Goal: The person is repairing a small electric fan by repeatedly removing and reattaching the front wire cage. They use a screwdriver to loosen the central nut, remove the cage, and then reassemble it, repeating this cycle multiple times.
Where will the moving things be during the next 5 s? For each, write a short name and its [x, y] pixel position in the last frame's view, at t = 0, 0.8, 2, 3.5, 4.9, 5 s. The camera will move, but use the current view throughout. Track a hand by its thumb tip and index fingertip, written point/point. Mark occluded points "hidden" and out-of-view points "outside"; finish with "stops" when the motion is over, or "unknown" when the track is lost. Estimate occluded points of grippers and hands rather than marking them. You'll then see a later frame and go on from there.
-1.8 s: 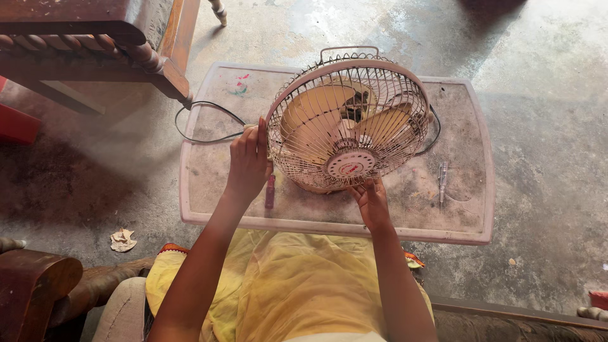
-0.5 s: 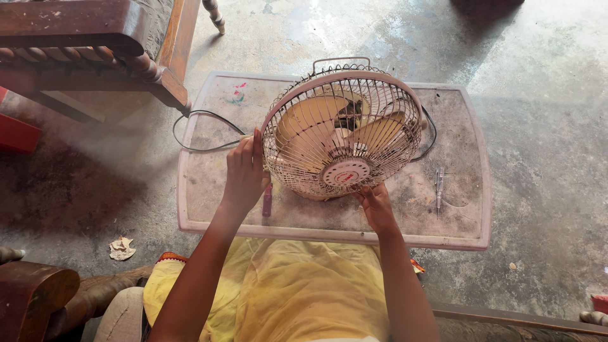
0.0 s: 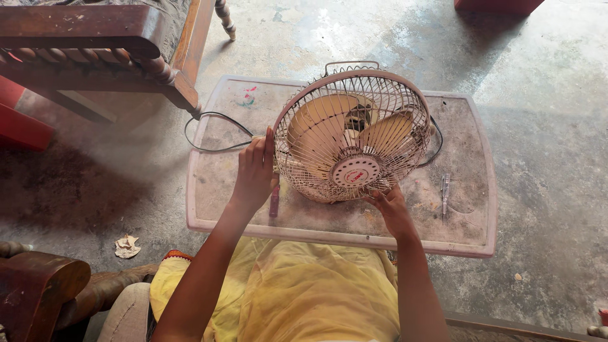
front wire fan cage: [351, 137] [351, 136] [349, 142] [343, 145] stops
pink plastic cage rim band: [356, 72] [358, 72] [354, 77] [344, 86] [339, 83] [340, 82]
left hand: [274, 175]/[267, 131] [276, 176]/[267, 130] [275, 176]/[269, 135] [281, 171]/[260, 166] [284, 175]/[284, 168] [284, 175]/[283, 168]
right hand: [374, 190]/[380, 178] [378, 196]/[407, 177] [369, 100]/[386, 77] [384, 108]/[374, 81] [382, 103]/[369, 77] [382, 104]/[371, 77]

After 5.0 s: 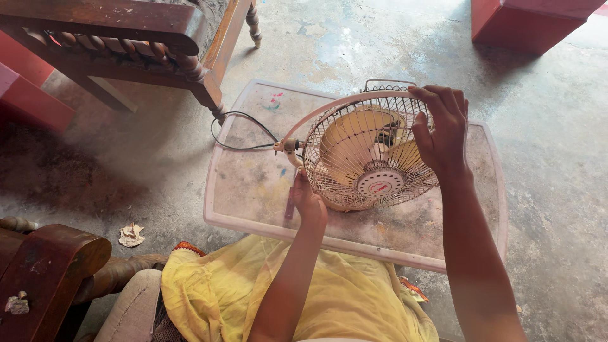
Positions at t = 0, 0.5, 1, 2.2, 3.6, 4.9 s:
pink plastic cage rim band: [375, 93] [380, 96] [400, 100] [423, 77] hidden hidden
left hand: [306, 177]/[305, 170] [306, 175]/[307, 169] [302, 176]/[307, 165] [329, 174]/[296, 165] [322, 171]/[293, 161] [317, 172]/[294, 163]
right hand: [420, 116]/[412, 91] [422, 116]/[413, 90] [414, 106]/[406, 92] [469, 86]/[464, 83] [446, 175]/[439, 168] [448, 166]/[439, 154]

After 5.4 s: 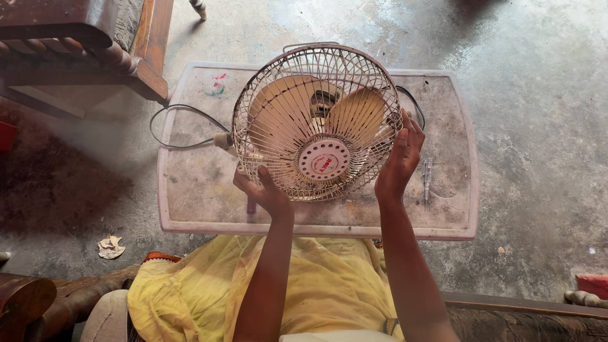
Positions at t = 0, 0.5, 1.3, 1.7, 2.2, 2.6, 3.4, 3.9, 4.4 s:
pink plastic cage rim band: [410, 119] [426, 97] [448, 69] [437, 47] [402, 23] [392, 23] [325, 25] [319, 34] [315, 49]
right hand: [405, 131]/[403, 113] [408, 146]/[403, 140] [402, 157]/[400, 157] [409, 139]/[404, 143] [405, 126]/[399, 131] [403, 119]/[404, 120] [399, 113]/[397, 114] [399, 106]/[396, 96] [372, 69]/[366, 60]

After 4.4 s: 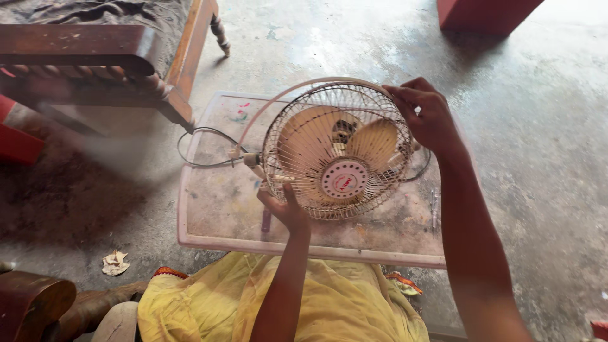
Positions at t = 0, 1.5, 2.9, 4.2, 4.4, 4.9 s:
front wire fan cage: [337, 150] [353, 150] stops
left hand: [287, 186]/[267, 181] [282, 190]/[282, 183] stops
right hand: [391, 98]/[385, 90] [264, 142]/[269, 142] [259, 160]/[251, 163] [273, 160]/[266, 169] [269, 159]/[260, 172] [273, 155]/[262, 175]

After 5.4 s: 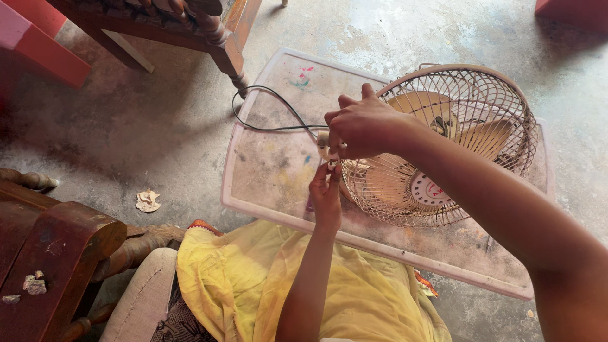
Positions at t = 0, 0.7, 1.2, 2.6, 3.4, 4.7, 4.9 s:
front wire fan cage: [437, 149] [433, 143] [435, 138] [433, 139] [424, 138] [411, 136] [409, 137]
pink plastic cage rim band: [456, 66] [456, 61] [463, 56] [463, 65] [457, 65] [445, 68] [441, 70]
left hand: [339, 169]/[341, 166] [333, 162]/[336, 156] [333, 162]/[333, 151] [361, 178]/[321, 141] stops
right hand: [340, 159]/[344, 159] [340, 177]/[339, 153] [355, 181]/[325, 138] [340, 161]/[340, 151] [465, 216]/[468, 213] [409, 204]/[397, 190] [409, 202]/[397, 190]

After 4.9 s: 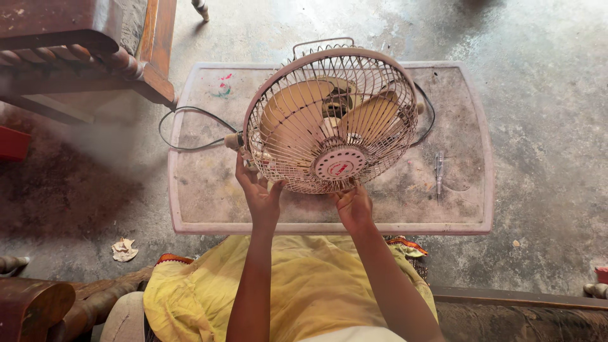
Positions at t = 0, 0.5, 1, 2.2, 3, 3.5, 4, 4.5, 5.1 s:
front wire fan cage: [331, 123] [331, 128] [337, 131] [333, 140] [338, 142] [341, 140] [322, 128] [325, 130] [347, 132]
pink plastic cage rim band: [335, 51] [340, 56] [345, 58] [328, 83] [344, 62] [351, 72] [333, 65] [335, 69] [343, 69]
clear-handled screwdriver: [438, 174] [438, 174] [438, 174] [438, 174] [438, 174] [438, 174] [438, 174] [445, 172] [520, 67]
right hand: [359, 181]/[346, 174] [429, 125]/[427, 108] [422, 95]/[416, 91] [325, 84]/[337, 81] [268, 153]/[259, 105] [280, 172]/[258, 112] [406, 110]/[409, 76] [436, 170]/[450, 167] [502, 100]/[511, 90]

